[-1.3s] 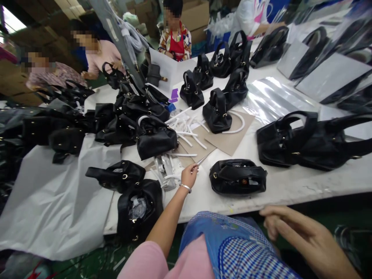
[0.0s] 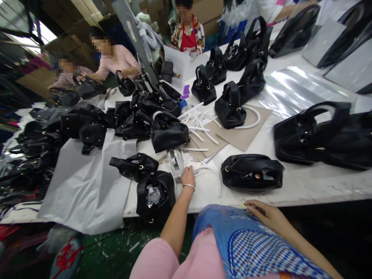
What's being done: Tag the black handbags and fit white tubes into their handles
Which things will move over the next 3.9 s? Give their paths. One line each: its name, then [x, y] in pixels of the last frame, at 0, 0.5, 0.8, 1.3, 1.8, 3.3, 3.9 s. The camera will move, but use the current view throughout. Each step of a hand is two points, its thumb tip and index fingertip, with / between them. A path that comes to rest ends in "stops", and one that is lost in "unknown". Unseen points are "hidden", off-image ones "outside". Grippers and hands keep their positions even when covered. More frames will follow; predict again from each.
white paper hang tag: hidden [192, 167] [189, 164] [215, 170] [223, 172] hidden hidden
left hand: [194, 178]/[192, 168] [193, 175]/[193, 175] [188, 168]/[190, 171] [206, 174]/[205, 174] [218, 177]/[217, 174] [227, 173]/[228, 168] [227, 174]/[227, 168]
right hand: [248, 208]/[245, 206] [244, 205]/[240, 204] [226, 192]/[221, 189] [218, 172]/[219, 177] [227, 172]/[225, 176] [243, 183]/[240, 179] [237, 174]/[235, 169]

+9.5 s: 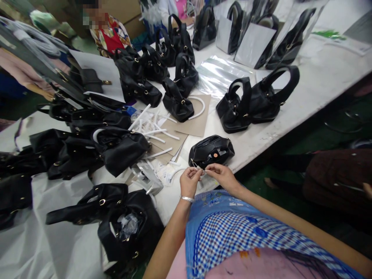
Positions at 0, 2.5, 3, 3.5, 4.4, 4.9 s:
black handbag with open top: [211, 153] hidden hidden [219, 156] [216, 155] [215, 154]
white paper hang tag: [203, 174] hidden hidden hidden [203, 179] [219, 159]
right hand: [207, 172]/[206, 171] outside outside [257, 169]/[249, 174] [207, 178]/[205, 181] [225, 161]/[222, 158]

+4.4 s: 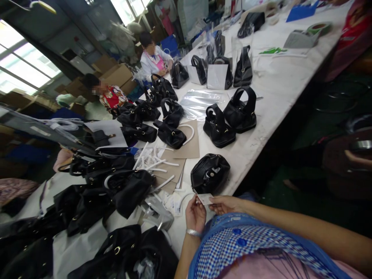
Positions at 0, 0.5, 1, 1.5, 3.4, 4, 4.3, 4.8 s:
black handbag with open top: [210, 174] [209, 173] [207, 175] [206, 179] hidden [210, 187] stops
white paper hang tag: [205, 200] [212, 177] [208, 173] hidden hidden hidden hidden hidden
left hand: [196, 198]/[196, 195] [202, 188]/[189, 173] [200, 185]/[198, 180] [207, 182]/[203, 181] unknown
right hand: [208, 198]/[208, 201] [217, 178]/[215, 175] [216, 173]/[212, 173] [213, 173]/[210, 168] unknown

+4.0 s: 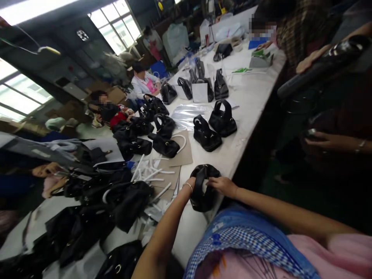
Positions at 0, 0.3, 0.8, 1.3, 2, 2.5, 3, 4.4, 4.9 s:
black handbag with open top: [204, 187] [203, 186] [203, 187] [205, 186] [208, 184] [207, 183] [204, 181] [201, 176] [201, 176]
straight white tube: [162, 192] [162, 192] [162, 192] [162, 192] [162, 192] [162, 192] [162, 192] [168, 193] [157, 177]
left hand: [204, 180]/[202, 181] [204, 185]/[203, 182] [202, 184]/[202, 184] [195, 184]/[189, 178] [194, 183]/[193, 181] [189, 182]/[192, 179] [186, 177]/[192, 179] [169, 193]/[169, 189] [158, 180]/[154, 176]
right hand: [215, 186]/[207, 184] [216, 187]/[208, 182] [208, 183]/[203, 182] [209, 181]/[204, 182] [205, 183]/[201, 182] [206, 181]/[202, 184] [205, 179]/[203, 182] [198, 167]/[197, 165] [195, 153]/[195, 154]

